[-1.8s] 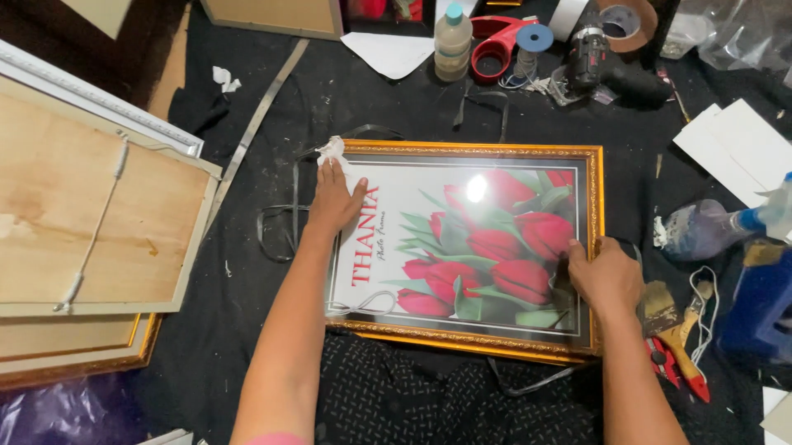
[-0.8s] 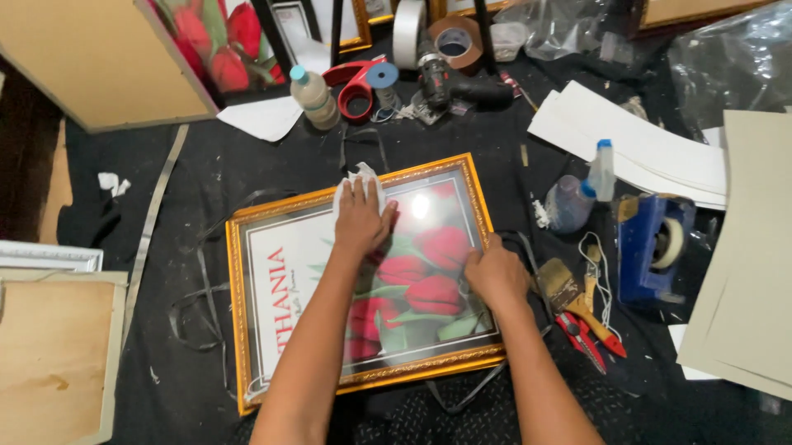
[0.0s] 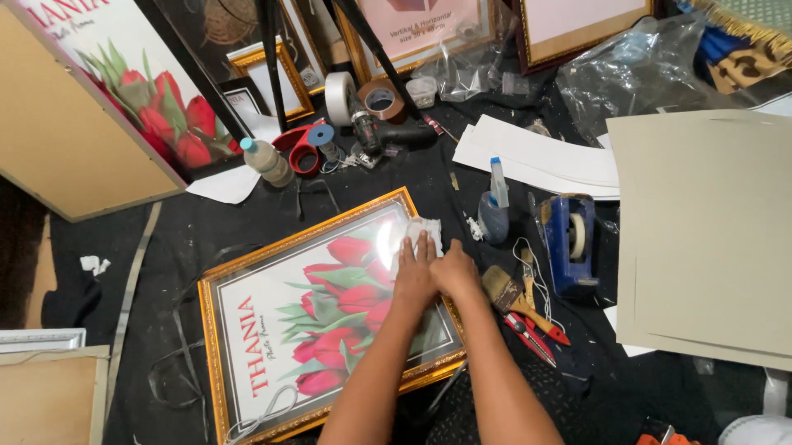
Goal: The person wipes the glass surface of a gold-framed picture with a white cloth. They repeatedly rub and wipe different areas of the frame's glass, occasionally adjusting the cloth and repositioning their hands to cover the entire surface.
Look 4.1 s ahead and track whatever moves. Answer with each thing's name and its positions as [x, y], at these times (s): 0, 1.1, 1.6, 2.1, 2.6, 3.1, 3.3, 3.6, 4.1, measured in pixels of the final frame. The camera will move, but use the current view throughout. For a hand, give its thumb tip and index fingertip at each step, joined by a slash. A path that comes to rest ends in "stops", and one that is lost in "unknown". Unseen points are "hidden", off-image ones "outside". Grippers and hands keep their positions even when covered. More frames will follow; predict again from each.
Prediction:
white wiping cloth: [423, 237] [393, 283] [371, 207] [389, 337] [375, 362] [332, 243] [322, 233] [348, 296] [359, 395]
left hand: [442, 267]/[430, 242] [413, 313]/[403, 282] [402, 229]/[379, 206] [418, 373]/[398, 331] [402, 397]/[385, 354] [361, 263]/[338, 244] [352, 252]/[329, 233] [382, 328]/[354, 296] [402, 441]/[369, 392]
right hand: [441, 258]/[454, 245] [411, 271]/[419, 250] [409, 263]/[419, 249] [407, 269]/[417, 253] [407, 305]/[412, 290] [398, 291]/[404, 279] [398, 292]/[404, 282] [399, 293]/[405, 283] [372, 355]/[367, 322]

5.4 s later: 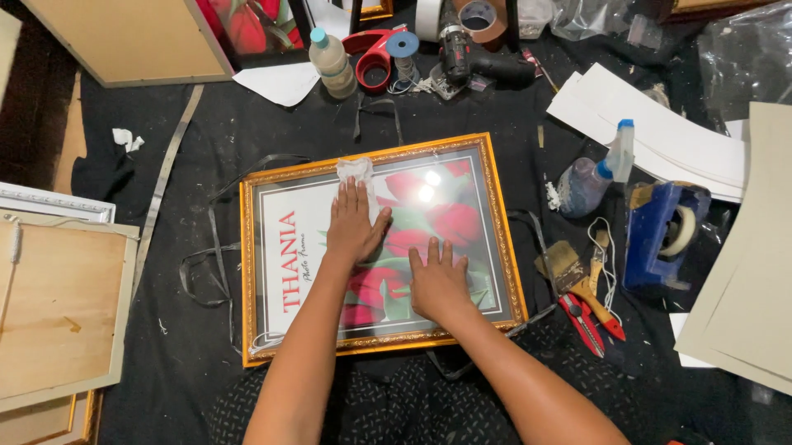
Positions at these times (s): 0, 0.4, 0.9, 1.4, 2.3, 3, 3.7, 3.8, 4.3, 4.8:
white wiping cloth: [355, 182] [375, 278] [380, 325] [376, 272] [353, 174] [365, 323] [364, 312] [358, 288] [345, 179] [345, 249]
left hand: [391, 209]/[362, 187] [408, 318]/[381, 280] [414, 367]/[383, 322] [406, 308]/[380, 272] [388, 199]/[358, 180] [400, 364]/[369, 318] [397, 346]/[366, 307] [392, 324]/[361, 288] [377, 208]/[347, 181] [386, 281]/[351, 250]
right hand: [414, 283]/[414, 250] [420, 289]/[413, 253] [434, 294]/[414, 252] [425, 292]/[414, 254] [421, 282]/[416, 254] [427, 280]/[415, 253] [430, 282]/[417, 251] [430, 280]/[416, 249] [413, 282]/[414, 257] [412, 284]/[413, 259]

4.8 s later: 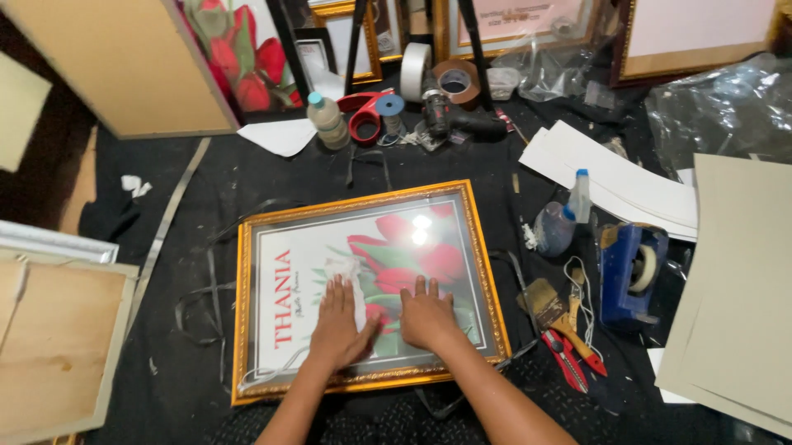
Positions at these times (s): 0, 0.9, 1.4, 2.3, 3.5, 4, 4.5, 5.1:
white wiping cloth: [343, 279] [343, 215] [273, 218] [334, 359] [361, 345] [369, 335] [390, 320] [353, 323]
gold-framed tulip picture: [365, 289] [365, 289] [365, 289] [365, 289] [384, 273] [379, 274] [391, 263] [400, 257]
left hand: [380, 310]/[348, 281] [371, 250]/[344, 219] [293, 227]/[278, 207] [399, 399]/[355, 352] [266, 316]/[249, 339] [259, 313]/[241, 337] [271, 310]/[268, 327] [278, 309]/[273, 311]
right hand: [405, 313]/[407, 290] [404, 325]/[415, 304] [405, 326]/[417, 310] [414, 332]/[416, 300] [376, 396]/[349, 368] [381, 375]/[354, 353] [398, 361]/[374, 328] [309, 379]/[327, 334]

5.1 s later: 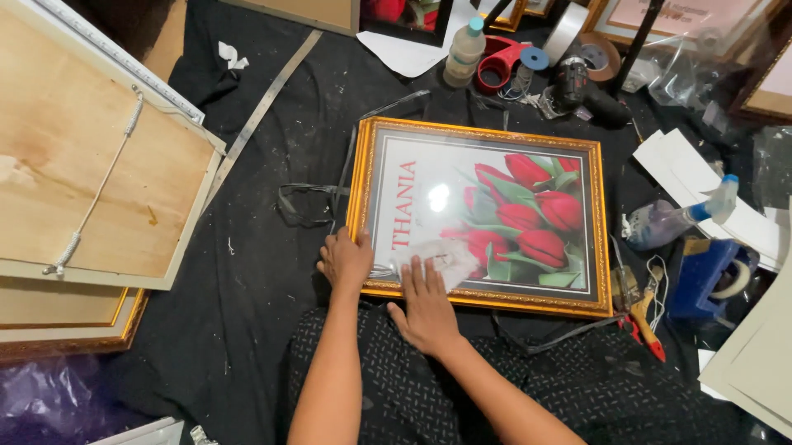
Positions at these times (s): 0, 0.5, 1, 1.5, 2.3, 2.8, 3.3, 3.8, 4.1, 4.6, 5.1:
white wiping cloth: [438, 263] [520, 237] [380, 225] [394, 129] [509, 261] [497, 278] [399, 269] [435, 272] [503, 281] [437, 263] [490, 252]
left hand: [364, 232]/[348, 233] [341, 218]/[340, 221] [318, 216]/[331, 218] [347, 217]/[347, 216] [376, 225]/[353, 217] [514, 324]/[508, 279] [451, 293]/[428, 259] [493, 301]/[465, 268] [549, 329]/[546, 300] [469, 287]/[445, 252] [519, 294]/[518, 251]
right hand: [388, 305]/[406, 268] [464, 255]/[484, 232] [356, 281]/[354, 247] [352, 159]/[365, 135] [471, 297]/[479, 265] [517, 273]/[516, 254] [519, 268]/[521, 253] [518, 270]/[519, 255] [522, 268]/[522, 252] [513, 268]/[516, 256] [529, 238]/[533, 233]

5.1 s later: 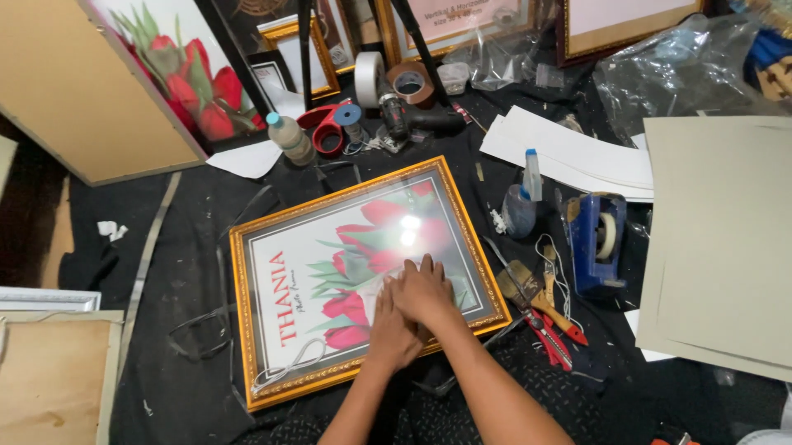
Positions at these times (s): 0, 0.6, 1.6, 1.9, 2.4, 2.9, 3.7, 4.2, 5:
white wiping cloth: [384, 297] [265, 296] [256, 362] [250, 301] [244, 231] [334, 199] [437, 222] [427, 325] [369, 344]
left hand: [427, 325]/[411, 283] [303, 287]/[277, 279] [298, 347]/[255, 353] [288, 300]/[248, 299] [274, 228]/[241, 230] [376, 205]/[344, 196] [463, 246]/[459, 221] [460, 356]/[451, 321] [423, 363]/[395, 331]
right hand: [390, 277]/[407, 264] [381, 265]/[407, 262] [394, 281]/[421, 274] [393, 278]/[419, 267] [391, 273]/[415, 267] [391, 279]/[410, 269] [418, 267]/[426, 276] [424, 258]/[429, 272] [405, 286]/[411, 278]

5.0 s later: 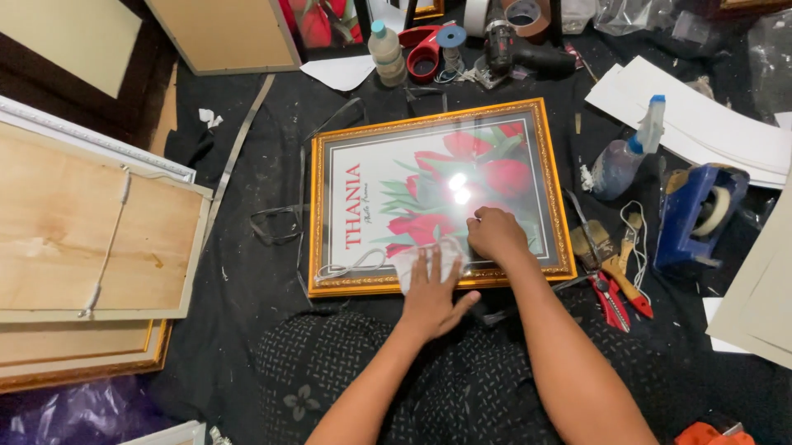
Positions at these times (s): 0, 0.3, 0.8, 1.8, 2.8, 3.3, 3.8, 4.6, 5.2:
white wiping cloth: [428, 265] [444, 242] [420, 249] [349, 192] [435, 257] [437, 268] [443, 255] [330, 260] [338, 146]
left hand: [478, 291]/[453, 260] [480, 267]/[464, 235] [444, 272]/[410, 247] [389, 210]/[368, 189] [427, 296]/[438, 278] [411, 270]/[408, 271] [451, 290]/[440, 258] [373, 261]/[342, 254] [377, 155]/[343, 152]
right hand: [473, 220]/[478, 217] [485, 207]/[486, 205] [487, 202]/[485, 201] [459, 230]/[466, 216] [458, 250]/[462, 232] [466, 266]/[468, 259] [479, 229]/[489, 223] [455, 244]/[463, 231] [452, 232]/[466, 222]

